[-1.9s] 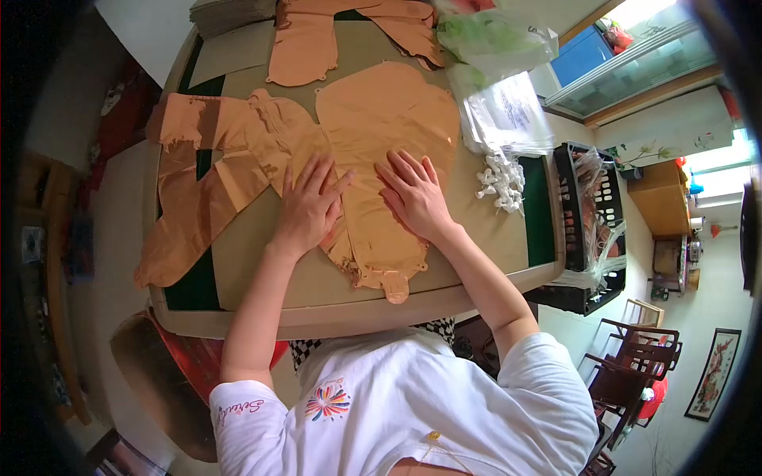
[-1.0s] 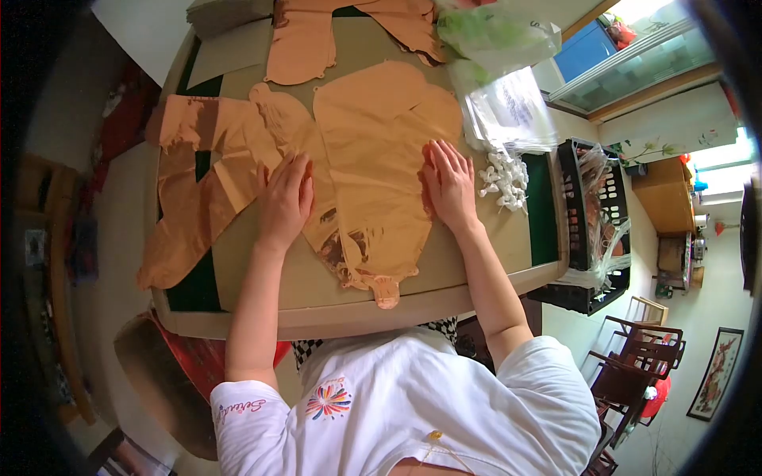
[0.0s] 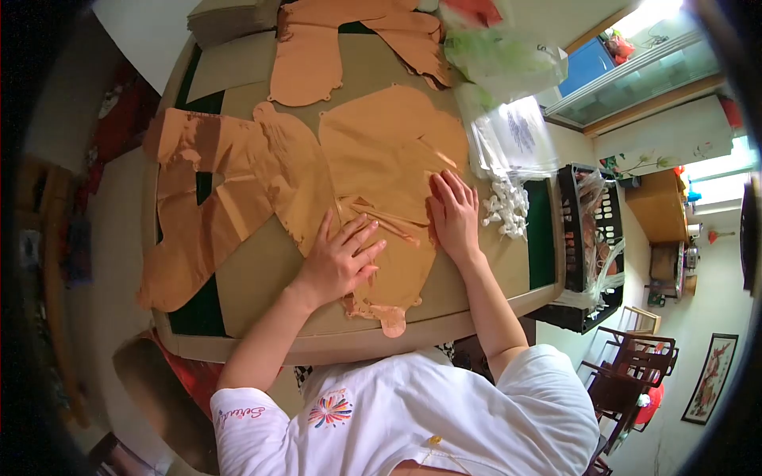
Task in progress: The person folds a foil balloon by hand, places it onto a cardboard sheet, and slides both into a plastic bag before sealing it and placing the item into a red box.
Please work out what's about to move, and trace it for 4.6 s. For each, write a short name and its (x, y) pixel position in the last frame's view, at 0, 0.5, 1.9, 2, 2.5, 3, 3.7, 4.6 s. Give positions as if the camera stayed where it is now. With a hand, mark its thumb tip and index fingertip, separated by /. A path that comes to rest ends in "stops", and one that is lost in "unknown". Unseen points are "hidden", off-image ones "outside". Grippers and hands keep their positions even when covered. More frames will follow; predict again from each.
rose-gold foil letter balloon: (314, 42) (314, 42) (308, 35) (306, 36) (310, 39) (307, 39) (317, 20) hidden
left hand: (372, 270)/(380, 247) (372, 270)/(378, 241) (302, 80)/(298, 74) (298, 83)/(294, 74) (294, 82)/(297, 72) (303, 84)/(295, 86) (308, 65)/(311, 48) (302, 34)/(306, 15)
right hand: (434, 201)/(439, 176) (386, 164)/(385, 137) (316, 69)/(323, 71) (328, 52)/(326, 61) (336, 50)/(335, 50) (315, 65)/(313, 63) (349, 7)/(357, 2) outside

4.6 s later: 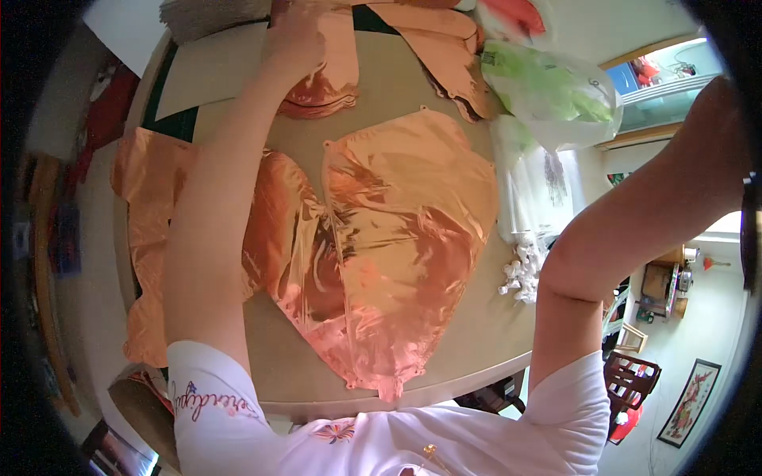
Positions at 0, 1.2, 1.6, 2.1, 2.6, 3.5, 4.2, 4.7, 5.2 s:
rose-gold foil letter balloon: hidden hidden hidden (618, 426) (403, 277) (410, 287) stops

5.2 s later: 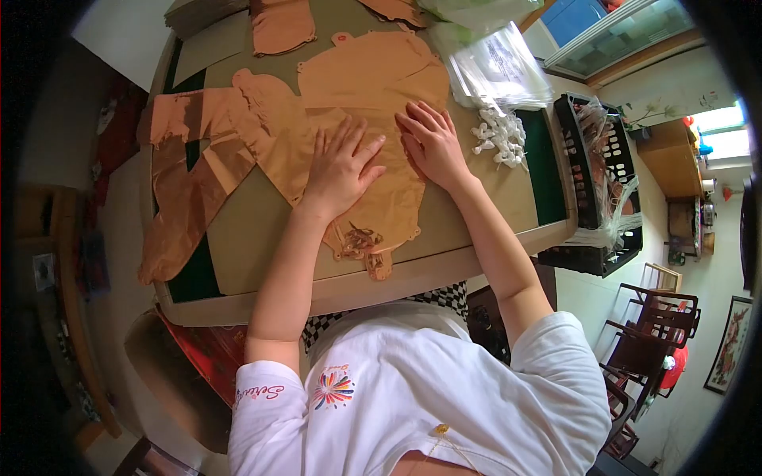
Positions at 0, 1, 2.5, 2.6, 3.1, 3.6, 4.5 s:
left hand: (381, 169)/(380, 138) (376, 170)/(373, 133) (375, 152)/(373, 117) (374, 151)/(373, 115) (375, 150)/(360, 113) (349, 119)/(342, 90) (369, 127)/(367, 96)
right hand: (406, 137)/(401, 116) (410, 134)/(401, 116) (421, 119)/(428, 105) (419, 119)/(430, 112) (414, 134)/(407, 111) (390, 154)/(382, 130) (411, 50)/(416, 42)

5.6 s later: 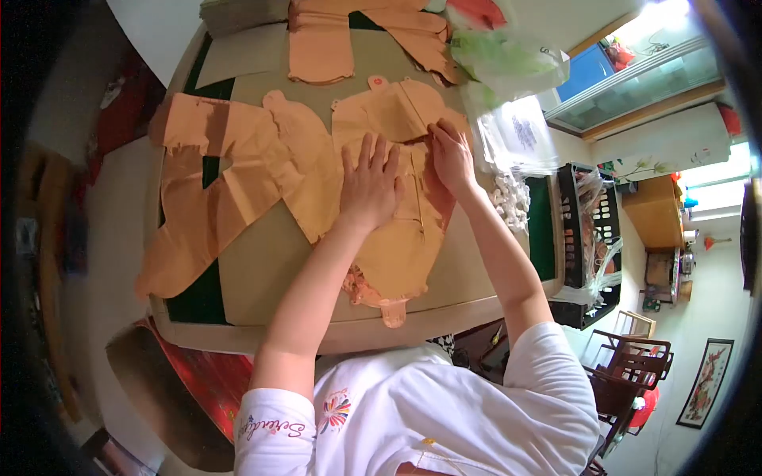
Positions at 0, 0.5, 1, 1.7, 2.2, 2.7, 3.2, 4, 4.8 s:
left hand: (395, 180)/(391, 148) (394, 179)/(395, 145) (396, 178)/(393, 145) (397, 177)/(393, 145) (394, 174)/(387, 140) (376, 148)/(376, 124) (386, 129)/(389, 103) (391, 152)/(387, 123) (391, 152)/(384, 120)
right hand: (435, 141)/(432, 125) (412, 117)/(422, 85) (428, 123)/(423, 110) (418, 155)/(413, 133) (407, 169)/(399, 140) (404, 169)/(401, 141) (402, 172)/(401, 143) (426, 101)/(441, 90) (402, 153)/(395, 126)

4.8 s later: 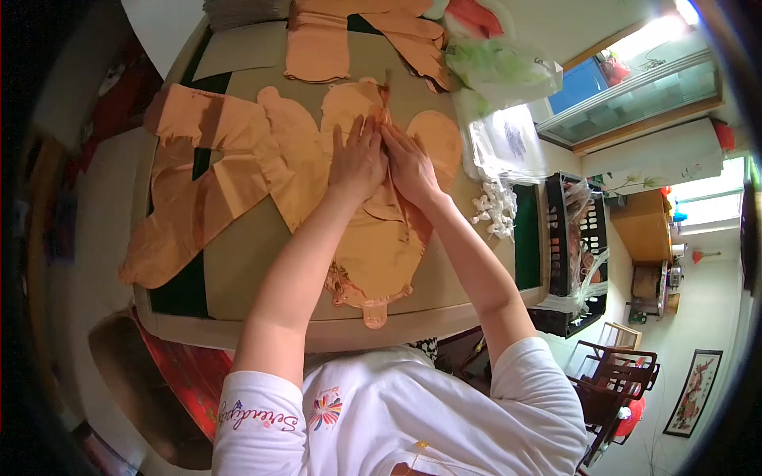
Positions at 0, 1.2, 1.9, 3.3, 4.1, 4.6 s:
rose-gold V-shaped foil balloon: (348, 286) (348, 286) (405, 209) (379, 211) (378, 213) (370, 214)
left hand: (380, 153)/(375, 122) (383, 131)/(380, 109) (377, 152)/(371, 123) (377, 164)/(370, 132) (378, 151)/(370, 131) (335, 122)/(333, 104)
right hand: (391, 155)/(385, 129) (393, 157)/(386, 132) (428, 124)/(438, 115) (402, 168)/(398, 142) (391, 188)/(386, 154) (391, 188)/(387, 157)

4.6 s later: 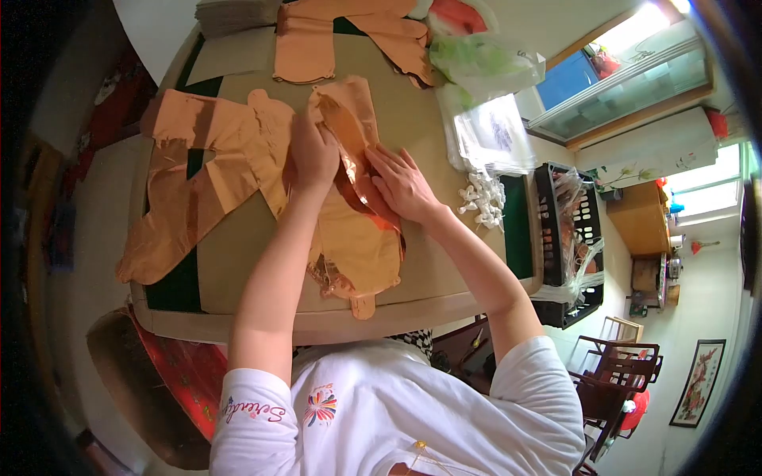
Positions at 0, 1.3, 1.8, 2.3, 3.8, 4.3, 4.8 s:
rose-gold V-shaped foil balloon: (355, 205) (351, 235) (353, 229) (354, 223) (350, 196) (340, 211) (349, 211)
left hand: (319, 118)/(318, 102) (367, 184)/(367, 164) (370, 184)/(368, 163) (368, 178)/(369, 158) (354, 94)/(366, 76) (315, 116)/(303, 117) (336, 104)/(332, 115)
right hand: (376, 180)/(371, 151) (400, 210)/(383, 191) (430, 261)/(408, 249) (379, 173)/(375, 149) stops

